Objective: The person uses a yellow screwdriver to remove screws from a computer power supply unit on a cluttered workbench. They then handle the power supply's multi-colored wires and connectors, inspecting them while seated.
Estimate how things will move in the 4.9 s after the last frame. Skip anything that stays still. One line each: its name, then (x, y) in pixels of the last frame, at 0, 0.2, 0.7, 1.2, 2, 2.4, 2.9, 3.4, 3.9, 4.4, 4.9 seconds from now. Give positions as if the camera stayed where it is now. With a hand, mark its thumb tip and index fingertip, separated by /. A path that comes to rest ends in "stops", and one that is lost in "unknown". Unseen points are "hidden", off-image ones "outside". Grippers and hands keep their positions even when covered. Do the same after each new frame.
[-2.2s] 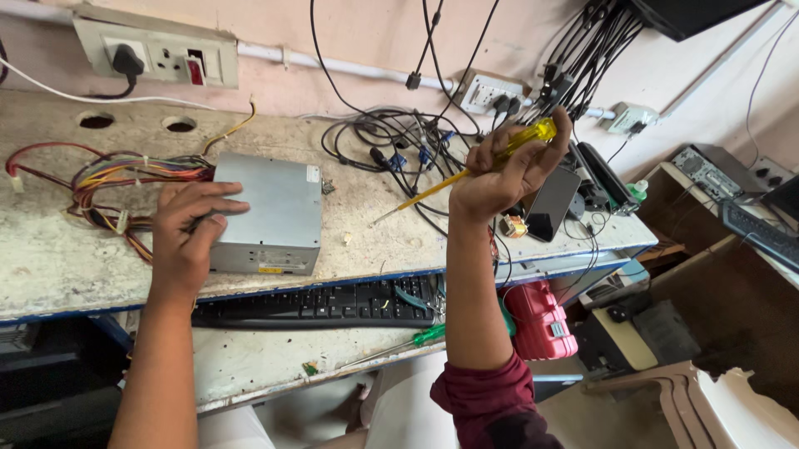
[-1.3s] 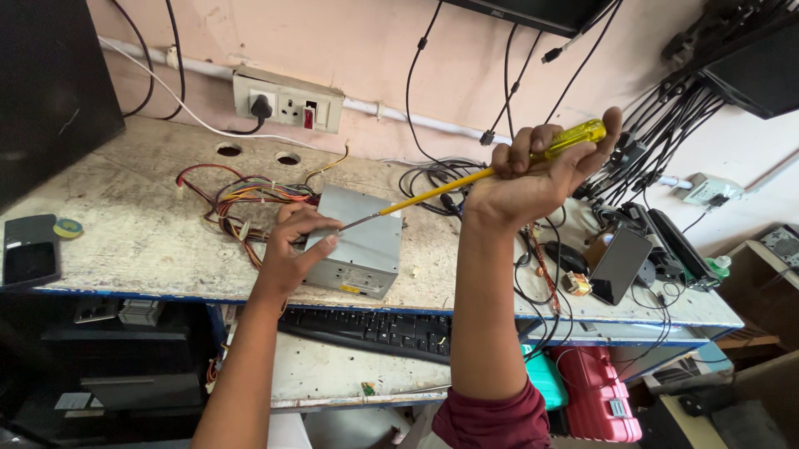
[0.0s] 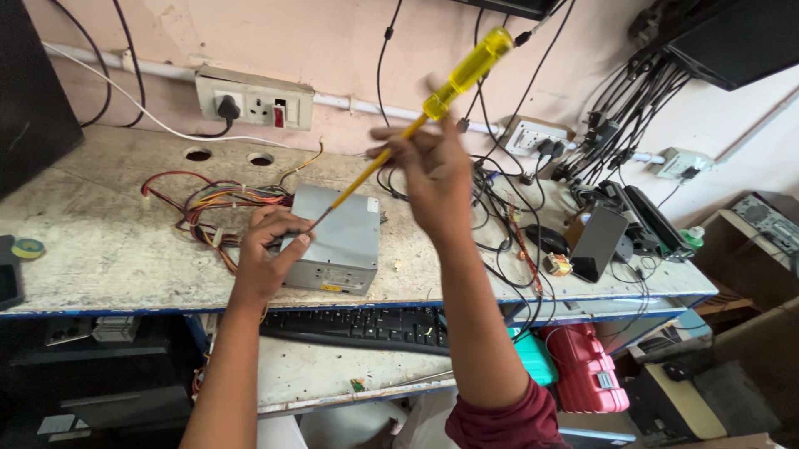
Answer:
long yellow screwdriver: (409, 131) (401, 123) (454, 136) (437, 138) (418, 134) (426, 142) (432, 143) (430, 138) (422, 140) (428, 141) (441, 143)
left hand: (307, 240)/(310, 234) (309, 242)/(311, 235) (312, 242)/(317, 231) (311, 243)/(315, 234) (308, 242)/(312, 235) (307, 243)/(313, 237) (308, 244)/(312, 236) (310, 242)/(313, 236) (309, 242)/(313, 236) (252, 224)/(294, 195) (254, 225)/(293, 197)
right hand: (397, 138)/(414, 107) (354, 170)/(343, 157) (424, 188)/(420, 159) (404, 197)/(399, 176) (392, 194)/(382, 182) (379, 207)/(399, 196) (390, 210)/(393, 198) (387, 210)/(382, 194) (390, 214)/(386, 200) (388, 214)/(385, 200) (386, 217)/(386, 207)

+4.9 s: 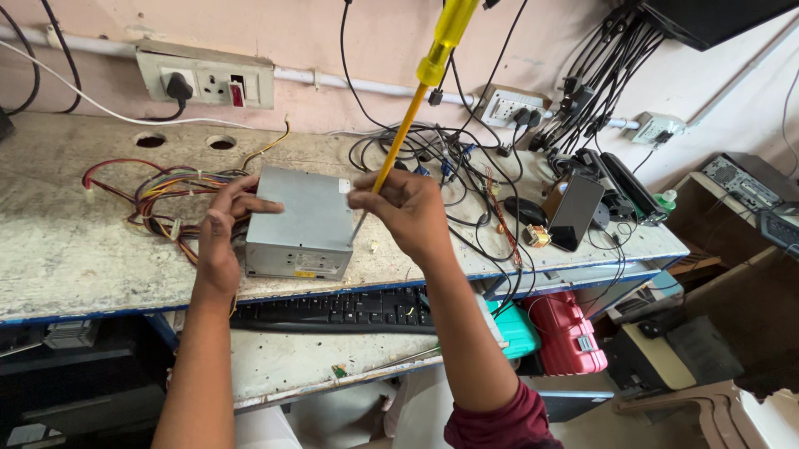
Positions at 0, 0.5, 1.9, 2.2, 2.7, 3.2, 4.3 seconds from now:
long yellow screwdriver: (411, 112) (402, 110) (473, 152) (446, 92) (432, 61) (428, 69) (417, 68)
left hand: (211, 212)/(256, 179) (214, 211)/(260, 182) (239, 206)/(263, 190) (234, 207)/(260, 193) (255, 189)/(264, 187) (346, 186)/(347, 164) (343, 181)/(345, 173)
right hand: (357, 195)/(357, 184) (361, 194)/(354, 173) (430, 193)/(439, 171) (414, 139)/(421, 109) (387, 113)/(399, 75) (383, 115)/(394, 82) (379, 109)/(384, 93)

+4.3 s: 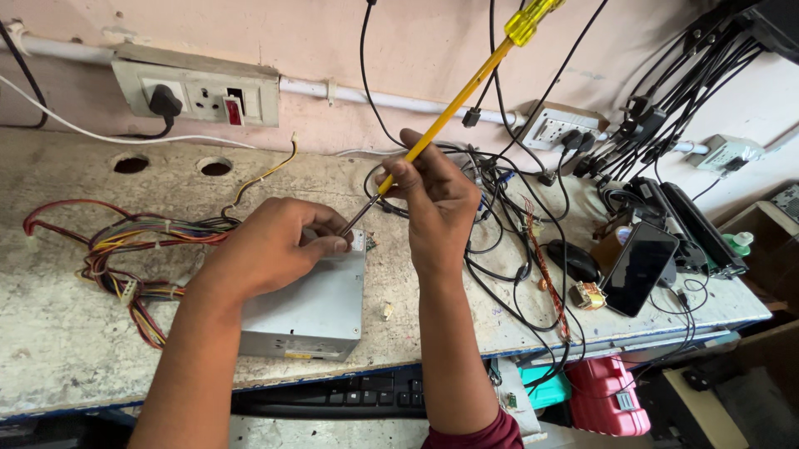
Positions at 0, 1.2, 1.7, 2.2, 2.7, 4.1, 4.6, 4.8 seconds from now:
long yellow screwdriver: (454, 106) (446, 105) (437, 109) (454, 116) (476, 129) (482, 149) (483, 148) (491, 150)
grey power supply unit with colored wires: (303, 292) (303, 292) (303, 292) (303, 292) (292, 284) (248, 286) stops
left hand: (342, 249)/(346, 235) (338, 264)/(342, 220) (337, 262)/(340, 224) (341, 263)/(343, 223) (370, 282)/(330, 206) (338, 293)/(337, 251) (332, 275)/(329, 239) (329, 264)/(330, 229)
right hand: (397, 162)/(405, 134) (398, 165)/(408, 140) (387, 171)/(403, 162) (417, 160)/(410, 147) (444, 166)/(440, 156) (455, 162)/(467, 150) (455, 163)/(468, 149) (465, 161)/(479, 144)

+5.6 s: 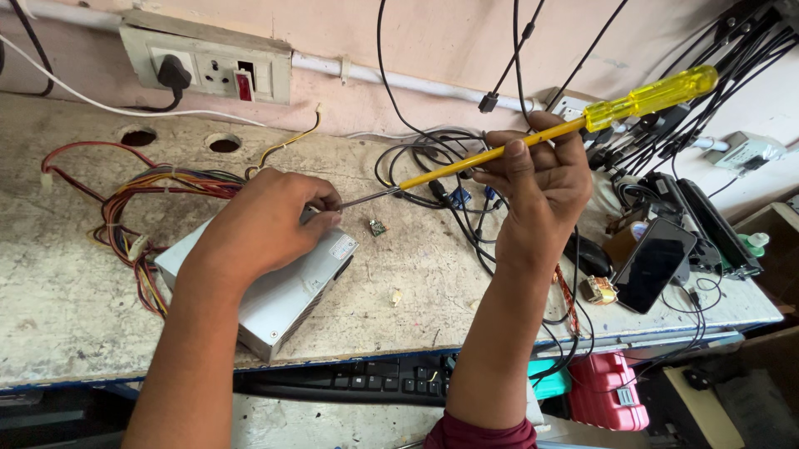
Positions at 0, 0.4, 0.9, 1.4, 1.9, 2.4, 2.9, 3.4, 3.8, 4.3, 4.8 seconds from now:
long yellow screwdriver: (531, 140) (535, 138) (537, 135) (542, 138) (552, 125) (569, 106) (528, 103) (474, 104) (450, 106) (442, 101) (435, 97)
left hand: (335, 220)/(333, 201) (335, 217)/(333, 201) (336, 212)/(338, 201) (336, 213)/(337, 203) (337, 208)/(343, 204) (356, 211)/(358, 204) (340, 287)/(272, 175) (336, 279)/(302, 195) (339, 277)/(313, 200) (336, 285)/(315, 202) (337, 285)/(316, 199)
right hand: (515, 136)/(530, 115) (518, 135)/(531, 115) (517, 135)/(534, 109) (526, 133)/(544, 109) (508, 132)/(523, 98) (489, 132)/(510, 98) (466, 142)/(478, 112) (424, 156)/(430, 126) (404, 159)/(410, 129) (383, 162)/(396, 140) (392, 162)/(385, 128)

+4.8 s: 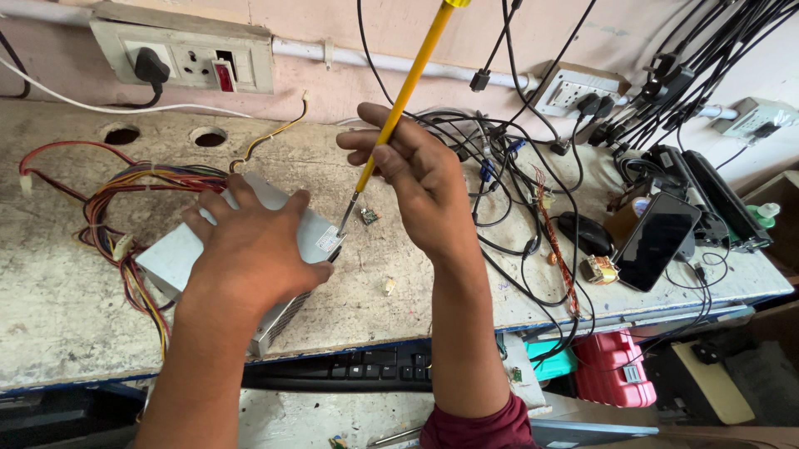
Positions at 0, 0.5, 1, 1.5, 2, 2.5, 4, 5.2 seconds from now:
long yellow screwdriver: (415, 77) (420, 81) (427, 87) (403, 72) (386, 79) (362, 80) (403, 80) (400, 83)
right hand: (372, 148)/(364, 112) (370, 153)/(356, 112) (364, 148)/(361, 118) (356, 156)/(349, 129) (342, 170)/(350, 149) (347, 180)/(352, 164) (354, 172)/(363, 147) (352, 181)/(354, 166)

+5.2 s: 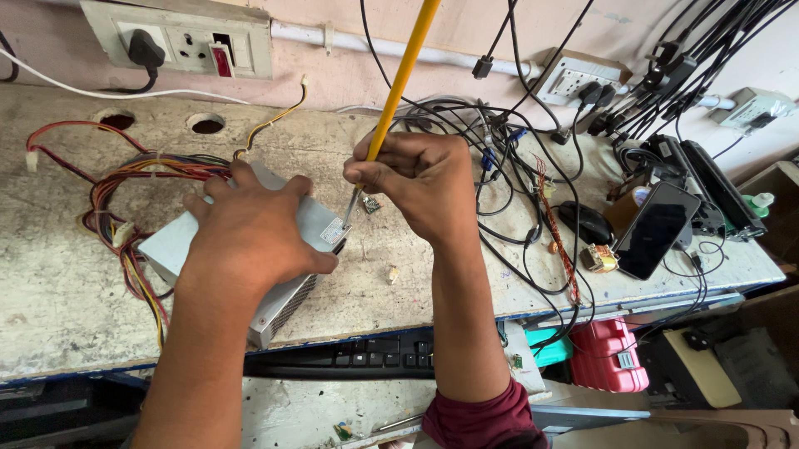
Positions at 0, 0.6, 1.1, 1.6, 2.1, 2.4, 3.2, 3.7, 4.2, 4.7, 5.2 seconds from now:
long yellow screwdriver: (407, 65) (438, 73) (352, 150) (270, 188) (354, 139) (385, 122) (402, 133) (388, 111) (373, 142) (410, 109) (584, 105)
grey power supply unit with colored wires: (242, 254) (248, 256) (253, 251) (239, 251) (251, 252) (279, 211) (289, 186) (296, 189) (281, 219) (286, 227) (298, 226)
left hand: (329, 271)/(304, 187) (332, 270)/(303, 188) (207, 199)/(152, 222) (166, 175)/(154, 201) (205, 143)/(180, 153) (248, 159)/(212, 127) (223, 186)/(210, 182) (249, 187)/(205, 213) (246, 180)/(211, 195) (257, 203)/(213, 185) (287, 216)/(248, 174)
right hand: (357, 166)/(359, 151) (393, 138)/(388, 118) (345, 230)/(373, 206) (325, 253)/(311, 233) (337, 202)/(356, 189) (346, 179)/(377, 161) (369, 160)/(399, 168) (352, 223)/(390, 151) (352, 175)/(366, 178) (416, 123)/(399, 136) (540, 138)/(543, 129)

